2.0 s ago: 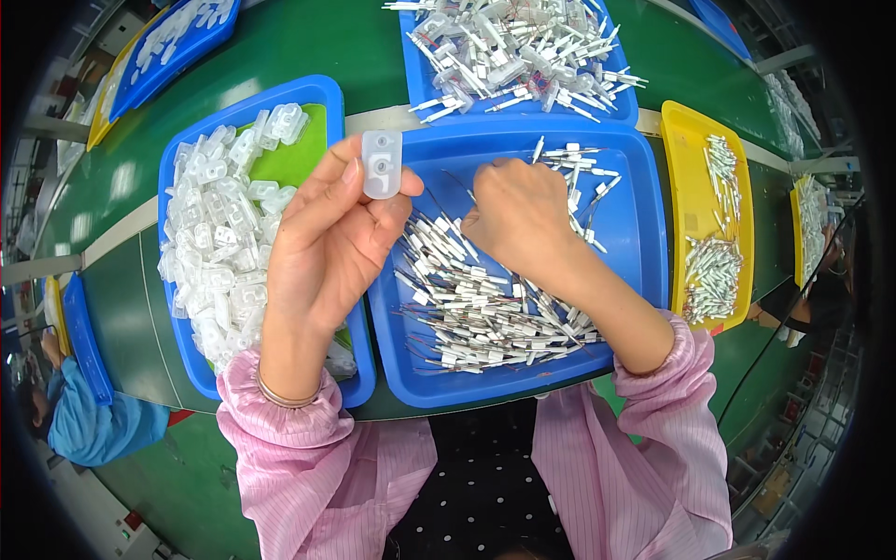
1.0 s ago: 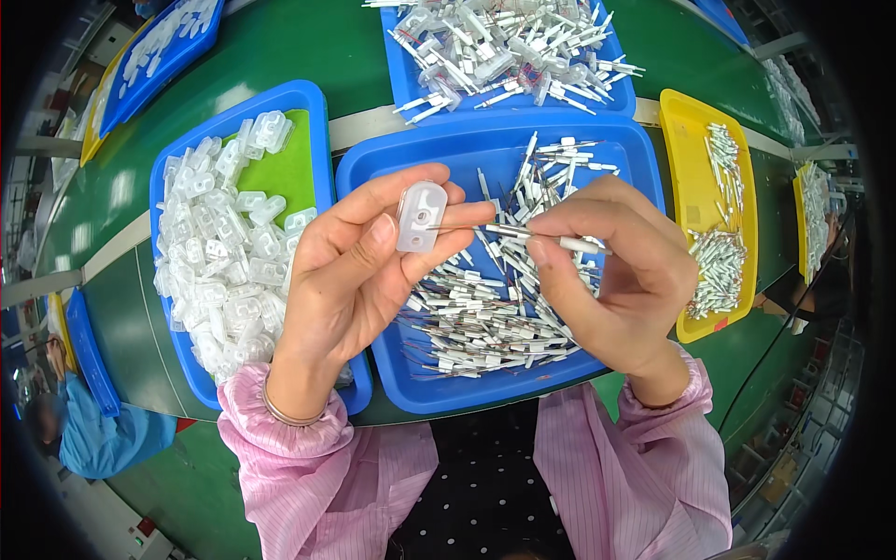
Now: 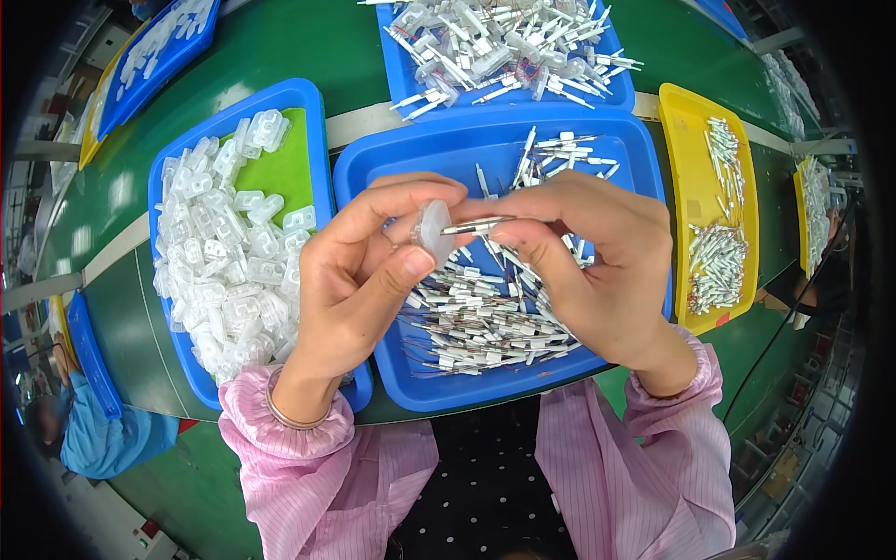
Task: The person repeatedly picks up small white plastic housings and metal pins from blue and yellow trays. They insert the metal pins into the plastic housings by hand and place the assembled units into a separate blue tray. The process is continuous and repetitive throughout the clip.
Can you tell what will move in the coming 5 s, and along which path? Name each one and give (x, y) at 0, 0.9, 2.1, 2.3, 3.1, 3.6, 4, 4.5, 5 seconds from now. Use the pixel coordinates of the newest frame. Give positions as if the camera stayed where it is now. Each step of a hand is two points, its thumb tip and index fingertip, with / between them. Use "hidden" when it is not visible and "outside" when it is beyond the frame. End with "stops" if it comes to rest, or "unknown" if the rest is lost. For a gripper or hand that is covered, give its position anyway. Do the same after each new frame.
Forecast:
translucent plastic housing: (435, 234) (434, 263) (448, 226) (450, 239) (457, 257) (463, 265) (469, 261) hidden hidden
white-sleeved metal pin with tag: (479, 224) (489, 276) (487, 218) (497, 241) (525, 251) (535, 255) (543, 255) hidden hidden
white-sleeved metal pin with red wire: hidden hidden (573, 273) (561, 264) (555, 264) (555, 267) (551, 286) hidden hidden
left hand: (427, 248)/(450, 186) (439, 292)/(431, 222) (423, 244)/(461, 197) (429, 252)/(467, 206) (457, 289)/(469, 224) (471, 299)/(469, 247) (476, 301)/(469, 241) (234, 185)/(225, 176) (314, 169)/(295, 132)
right hand: (507, 233)/(503, 215) (533, 306)/(537, 275) (596, 284)/(603, 261) (582, 274)/(586, 253) (547, 270)/(552, 249) (523, 282)/(519, 263) (498, 280)/(517, 260) outside (487, 249)/(473, 232)

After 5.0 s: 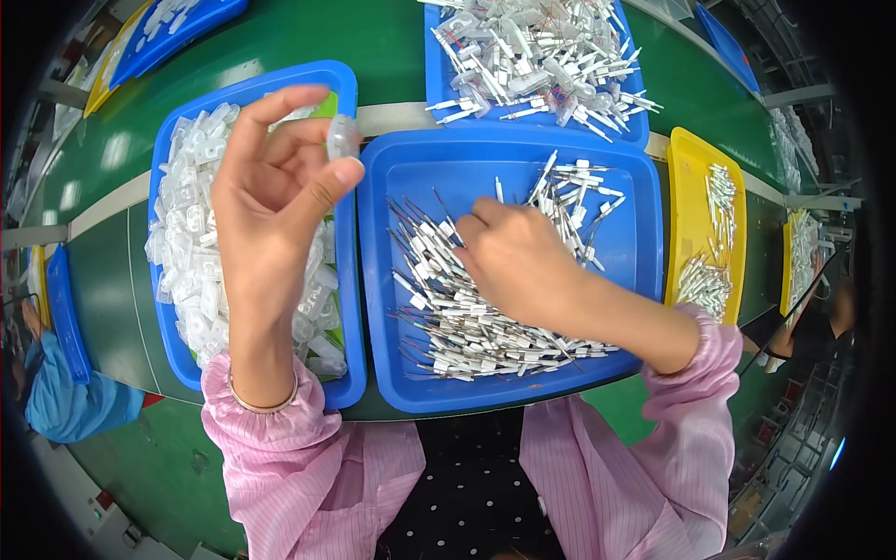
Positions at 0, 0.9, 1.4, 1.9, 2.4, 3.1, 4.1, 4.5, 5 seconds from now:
translucent plastic housing: (343, 140) (497, 233) (474, 259) (461, 241) (472, 245) (469, 240) (468, 257) (481, 261) (474, 276)
white-sleeved metal pin with tag: hidden (479, 277) (508, 294) (561, 265) (555, 295) (539, 271) (530, 288) (512, 264) (499, 281)
left hand: (355, 152)/(339, 111) (449, 231)/(465, 244) (458, 256)/(489, 209) (435, 246)/(463, 174) (460, 264)/(474, 196) (464, 267)/(479, 201) (463, 281)/(486, 219) (475, 290)/(492, 222) (480, 307)/(478, 258)
right hand: (493, 258)/(482, 240) (501, 283)/(495, 268) (524, 301)/(523, 289) (569, 275)/(578, 259) (573, 297)/(577, 282) (570, 301)/(587, 280) (576, 322)/(593, 306) (538, 274)/(546, 258) (512, 282)/(524, 283)

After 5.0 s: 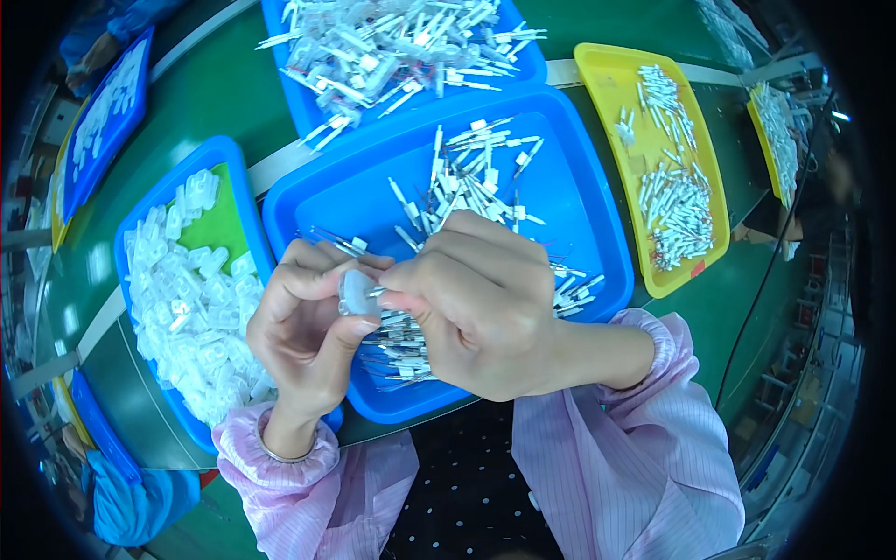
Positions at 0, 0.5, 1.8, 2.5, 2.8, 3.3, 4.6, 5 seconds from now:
translucent plastic housing: (358, 294) (318, 246) (358, 252) (356, 256) (362, 263) (367, 270) hidden hidden
white-sleeved metal pin with tag: (381, 291) (369, 235) (388, 238) (407, 242) (422, 252) (427, 247) hidden hidden
white-sleeved metal pin with red wire: hidden hidden (473, 264) (428, 285) (447, 309) (448, 267) hidden hidden
left hand: (378, 320)/(353, 277) (316, 263)/(310, 228) (340, 269)/(345, 194) (348, 276)/(352, 200) (361, 284)/(361, 207) (372, 296)/(376, 252) (324, 252)/(330, 224) (328, 244)/(335, 227)
right hand: (400, 287)/(403, 286) (656, 157)/(661, 157) (480, 276)/(463, 252) (492, 298)/(465, 284) (442, 317)/(429, 292) (419, 277)/(415, 263) (500, 51)/(499, 39) (635, 149)/(631, 138)

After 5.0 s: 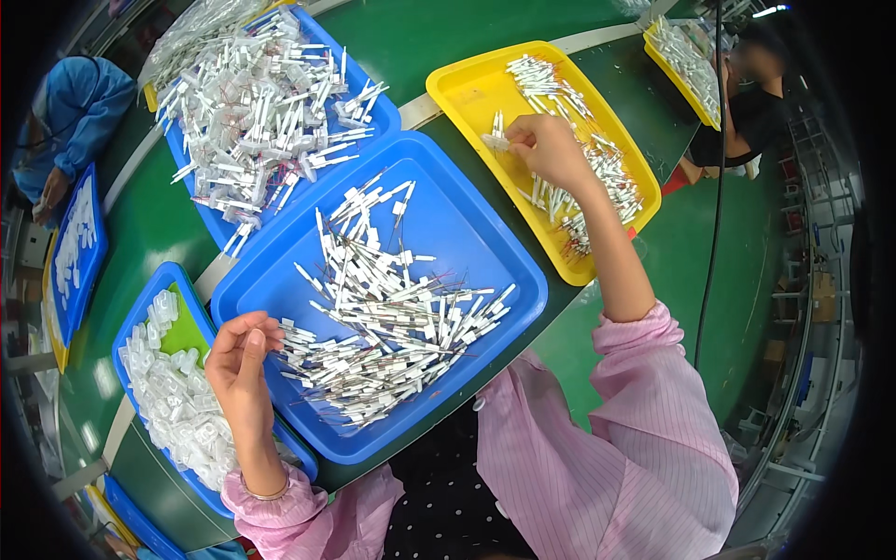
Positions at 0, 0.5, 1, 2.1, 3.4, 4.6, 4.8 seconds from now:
translucent housing with pins fitted: (496, 140) (506, 127) (327, 347) (257, 326) (267, 335) (284, 360) (291, 360)
white-sleeved metal pin with red wire: hidden hidden hidden (320, 278) (299, 331) (289, 352) (293, 353)
left hand: (256, 332)/(261, 317) (260, 328)/(266, 314) (329, 383)/(305, 331) (242, 341)/(260, 309) (246, 340)/(271, 310) (289, 375)/(270, 343) (297, 377)/(276, 347)
right hand: (521, 147)/(515, 139) (515, 137)/(514, 127) (358, 344)/(344, 340) (342, 296)/(328, 287) (331, 325)/(306, 324) (311, 349)/(299, 344) (313, 344)/(303, 343)

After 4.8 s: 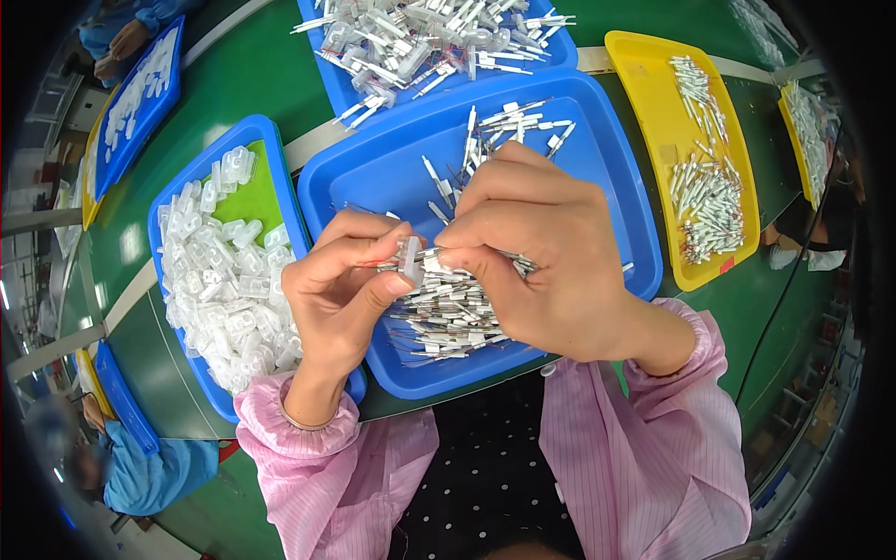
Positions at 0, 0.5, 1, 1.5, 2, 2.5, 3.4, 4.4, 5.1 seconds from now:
translucent housing with pins fitted: (410, 262) (402, 248) (419, 236) hidden hidden hidden hidden hidden hidden
translucent plastic housing: hidden hidden hidden hidden hidden (274, 206) (353, 215) (357, 231) (390, 248)
white-sleeved metal pin with tag: hidden hidden hidden hidden hidden hidden (447, 191) (454, 229) (413, 248)
left hand: (410, 285)/(402, 240) (397, 269)/(390, 218) (418, 262)/(410, 211) (342, 206)/(338, 189) (225, 239)/(229, 221) (268, 205)/(264, 185) (334, 229)/(348, 166) (347, 249)/(354, 191) (400, 271)/(388, 229)
right hand: (459, 250)/(456, 244) (452, 247)/(443, 235) (444, 242)/(454, 238) outside (494, 216)/(486, 216) (431, 233)/(420, 216) (470, 192)/(460, 174) (461, 231)/(470, 217) (436, 237)/(432, 241)

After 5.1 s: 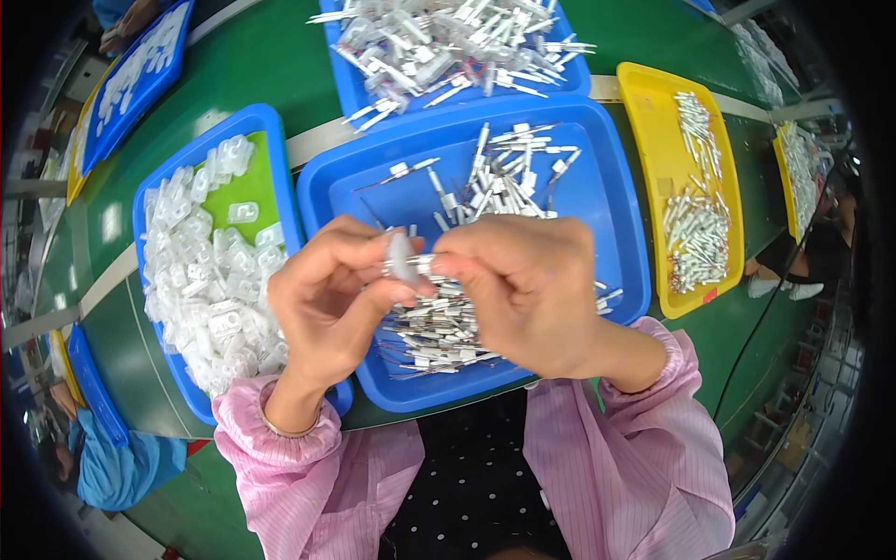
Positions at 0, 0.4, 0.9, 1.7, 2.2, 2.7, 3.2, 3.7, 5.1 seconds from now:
translucent plastic housing: (400, 260) (393, 260) (379, 227) (402, 240) (402, 243) (396, 245) (393, 243) (398, 251) hidden
white-sleeved metal pin with tag: (427, 263) (445, 266) (429, 229) (446, 237) (456, 242) (450, 243) (444, 247) (455, 256) hidden
white-sleeved metal pin with red wire: hidden hidden hidden (486, 254) (470, 281) (506, 287) (471, 282) (440, 281) hidden
left hand: (408, 285)/(402, 242) (395, 279)/(392, 236) (376, 253)/(379, 209) (383, 258)/(410, 195) (394, 259)/(411, 196) (386, 262)/(405, 195) (384, 264)/(400, 193) (395, 276)/(406, 197) (231, 233)/(240, 199)
right hand: (450, 254)/(447, 259) (558, 225)/(550, 216) (666, 192)/(674, 199) (525, 267)/(526, 247) (519, 299)/(508, 284) (520, 296)/(510, 272) (518, 291)/(513, 268) (478, 310)/(472, 284) outside

